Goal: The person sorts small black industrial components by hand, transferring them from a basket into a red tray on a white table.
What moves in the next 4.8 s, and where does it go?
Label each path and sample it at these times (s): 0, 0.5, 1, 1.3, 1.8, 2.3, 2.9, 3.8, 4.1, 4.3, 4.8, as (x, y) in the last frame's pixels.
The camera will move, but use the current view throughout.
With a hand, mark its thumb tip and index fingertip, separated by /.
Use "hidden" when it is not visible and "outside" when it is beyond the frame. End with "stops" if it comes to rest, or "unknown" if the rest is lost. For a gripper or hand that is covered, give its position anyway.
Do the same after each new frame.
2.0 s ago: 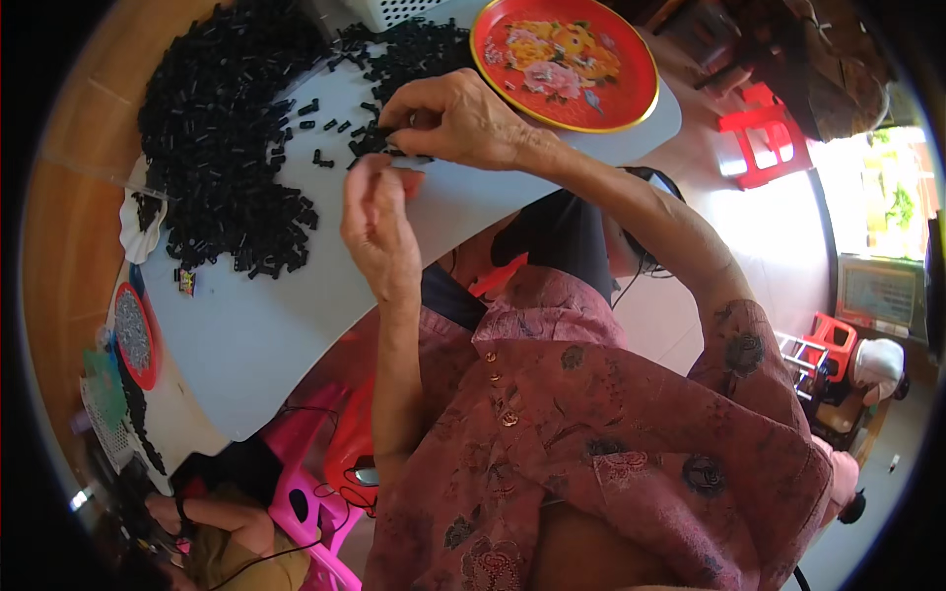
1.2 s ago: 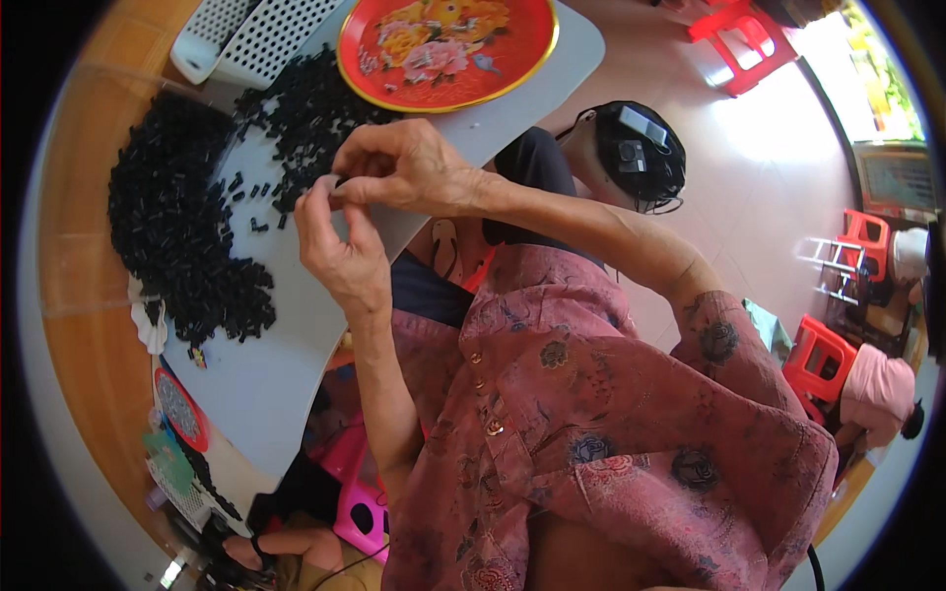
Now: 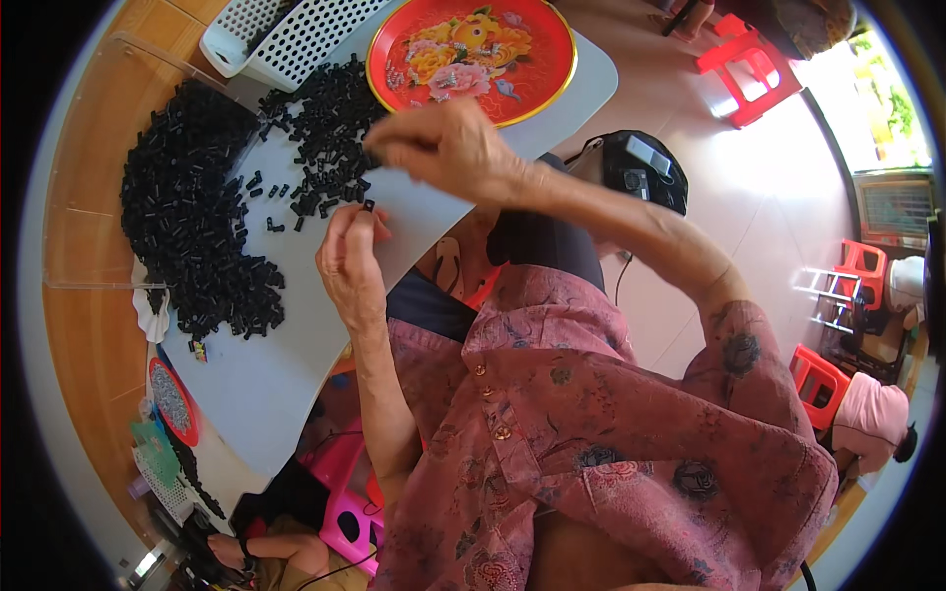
small black plastic tube: (368, 205) (365, 196) (360, 196) (361, 197) (370, 202) (347, 233) (346, 228) (369, 216) stops
small black plastic insert: hidden hidden hidden hidden hidden (314, 211) (340, 198) (363, 207) (364, 213) (368, 214) (369, 203)
left hand: (358, 210)/(378, 218) (360, 206)/(373, 203) (355, 208)/(369, 199) (356, 208)/(370, 197) (374, 205)/(384, 202) (348, 241)/(361, 238) (347, 235)/(361, 230) (372, 222)/(373, 218) stops
right hand: (388, 153)/(374, 143) (415, 87)/(408, 86) (349, 172)/(352, 178) (356, 179)/(356, 181) (361, 190)/(361, 192) (325, 204)/(306, 198) (347, 200)/(342, 191) (361, 204)/(363, 201) (363, 209)/(362, 203) (367, 210)/(363, 203) (365, 188)/(363, 193)

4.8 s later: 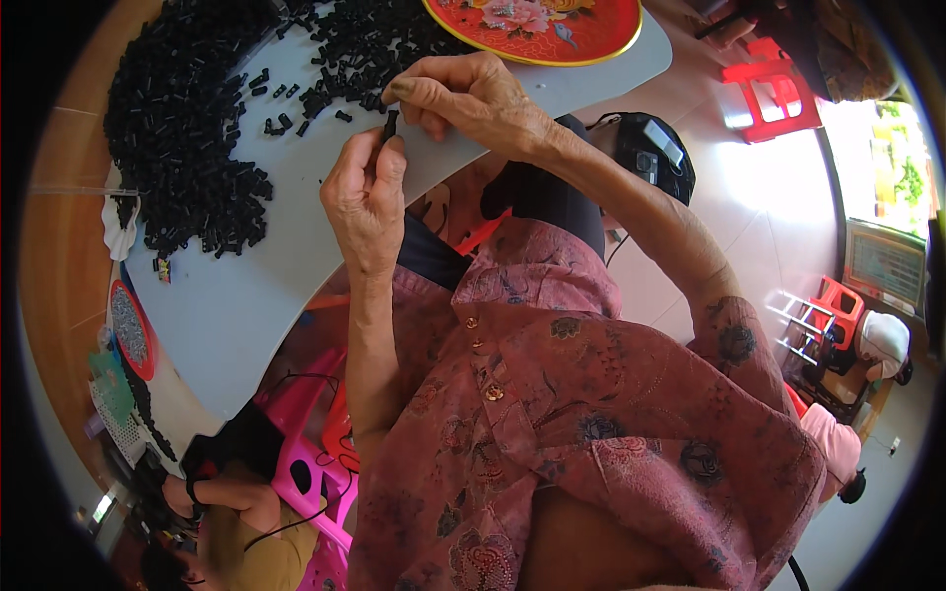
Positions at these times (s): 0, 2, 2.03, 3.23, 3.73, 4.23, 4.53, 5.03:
left hand: (396, 140)/(388, 138) (385, 121)/(393, 117) (385, 123)/(393, 118) (375, 127)/(383, 118) (373, 128)/(377, 121) (348, 132)/(367, 136) (371, 134)/(387, 141) (398, 128)/(415, 134)
right hand: (396, 94)/(388, 103) (410, 135)/(381, 99) (410, 135)/(382, 100) (400, 133)/(377, 95) (393, 140)/(388, 118) (392, 157)/(388, 122) (424, 117)/(410, 72) outside

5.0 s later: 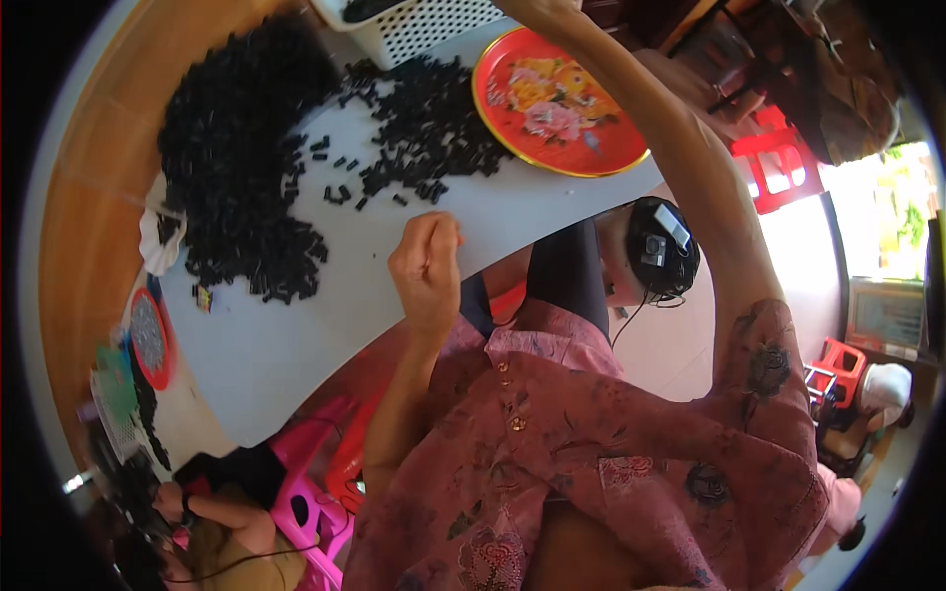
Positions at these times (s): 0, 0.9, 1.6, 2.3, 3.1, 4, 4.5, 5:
small black plastic tube: hidden (328, 165) (416, 205) (426, 210) (425, 200) (428, 209) (426, 234) (434, 235)
left hand: (440, 225)/(453, 230) (419, 249)/(424, 245) (419, 214)/(414, 196) (432, 216)/(422, 193) (424, 207)/(416, 192) (427, 223)/(420, 207) (429, 242)/(427, 230) (437, 244)/(431, 230)
right hand: outside (336, 163)/(325, 156) (428, 189)/(422, 196) (447, 204)/(435, 198) (445, 203)/(435, 197) (447, 208)/(442, 200) (549, 105)/(543, 97) (524, 72)/(520, 67)

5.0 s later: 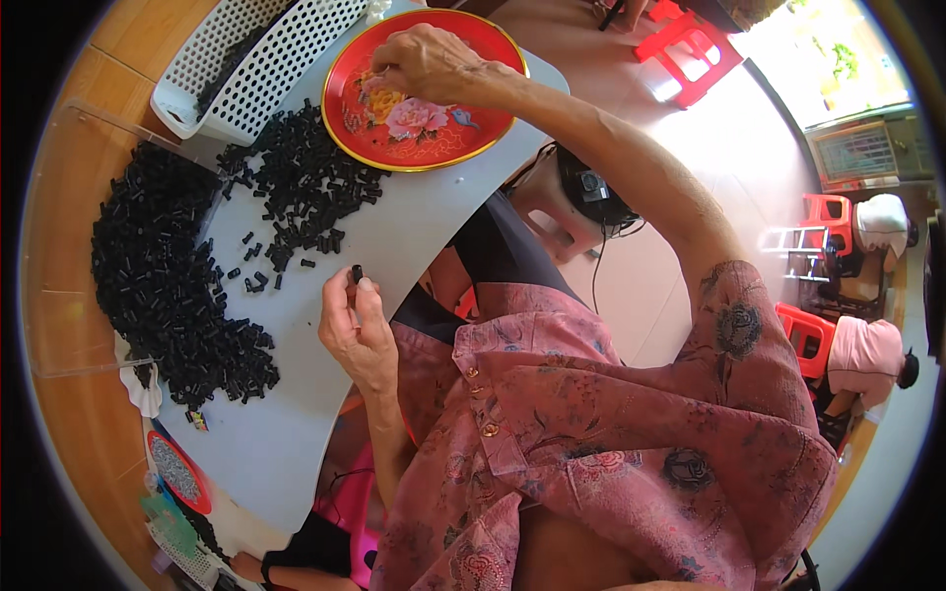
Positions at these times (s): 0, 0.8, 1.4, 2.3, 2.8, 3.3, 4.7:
small black plastic tube: (356, 273) (353, 264) (354, 264) (329, 298) (341, 282) (346, 276) (341, 269)
left hand: (362, 281)/(352, 268) (354, 277)/(352, 264) (357, 272)/(357, 263) (332, 310)/(335, 297) (347, 292)/(342, 275) (350, 285)/(346, 272) (338, 282)/(344, 264)
right hand: (386, 71)/(381, 67) (364, 74)/(362, 60) (357, 250)/(346, 245) (321, 252)/(309, 248) (333, 259)/(329, 259) (338, 259)/(335, 255) (360, 284)/(329, 257)

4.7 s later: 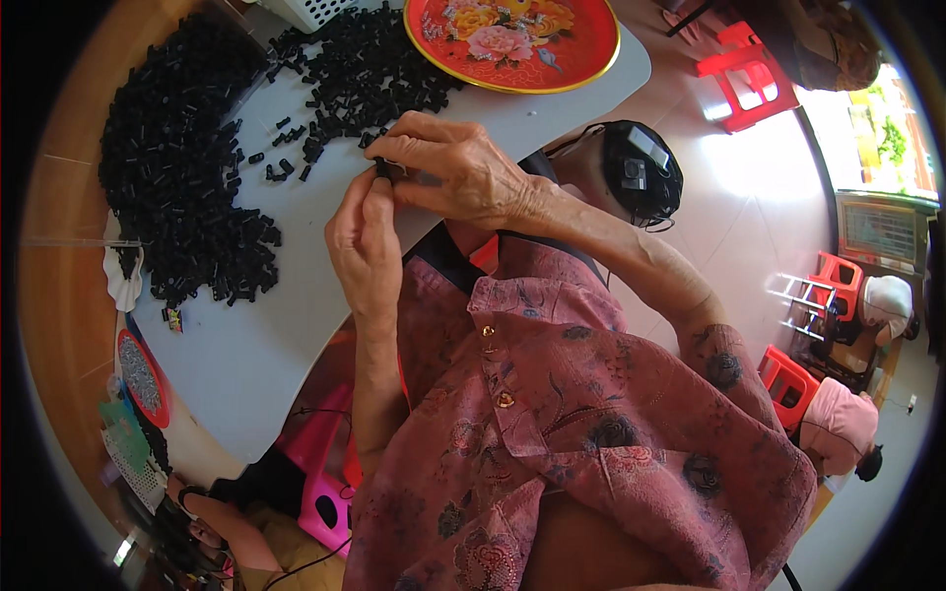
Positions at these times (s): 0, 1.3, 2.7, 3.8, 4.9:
small black plastic tube: hidden hidden hidden (264, 145) (336, 204)
left hand: (377, 182)/(385, 169) (364, 176)/(372, 187) (266, 125)/(270, 110) (261, 153)/(259, 141) (338, 212)/(336, 196)
right hand: (399, 190)/(376, 151) (389, 189)/(370, 157) (395, 177)/(375, 160) (394, 178)/(376, 160) (298, 118)/(303, 112)

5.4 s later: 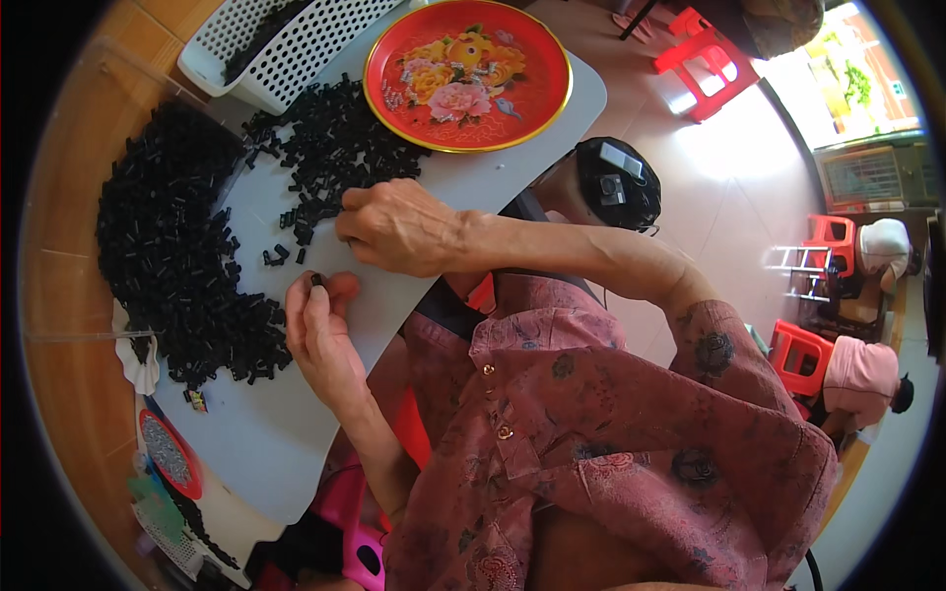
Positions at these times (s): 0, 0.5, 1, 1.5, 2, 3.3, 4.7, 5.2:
small black plastic tube: (316, 281) (324, 259) (339, 255) (350, 250) (366, 251) (362, 258) (393, 230) (396, 225)
tiny metal spring: hidden hidden hidden (359, 193) (368, 245) hidden hidden hidden
left hand: (314, 289)/(317, 268) (322, 270)/(327, 252) (338, 263)/(337, 249) (351, 259)/(350, 242) (370, 256)/(366, 240) (364, 269)/(368, 251) (376, 242)/(396, 222) (379, 233)/(403, 224)
right hand: (357, 245)/(353, 238) (396, 120)/(394, 110) (419, 93)/(426, 88) (376, 183)/(371, 181) (383, 238)/(376, 236) (366, 240)/(353, 238) (409, 245)/(373, 215) (416, 240)/(398, 213)

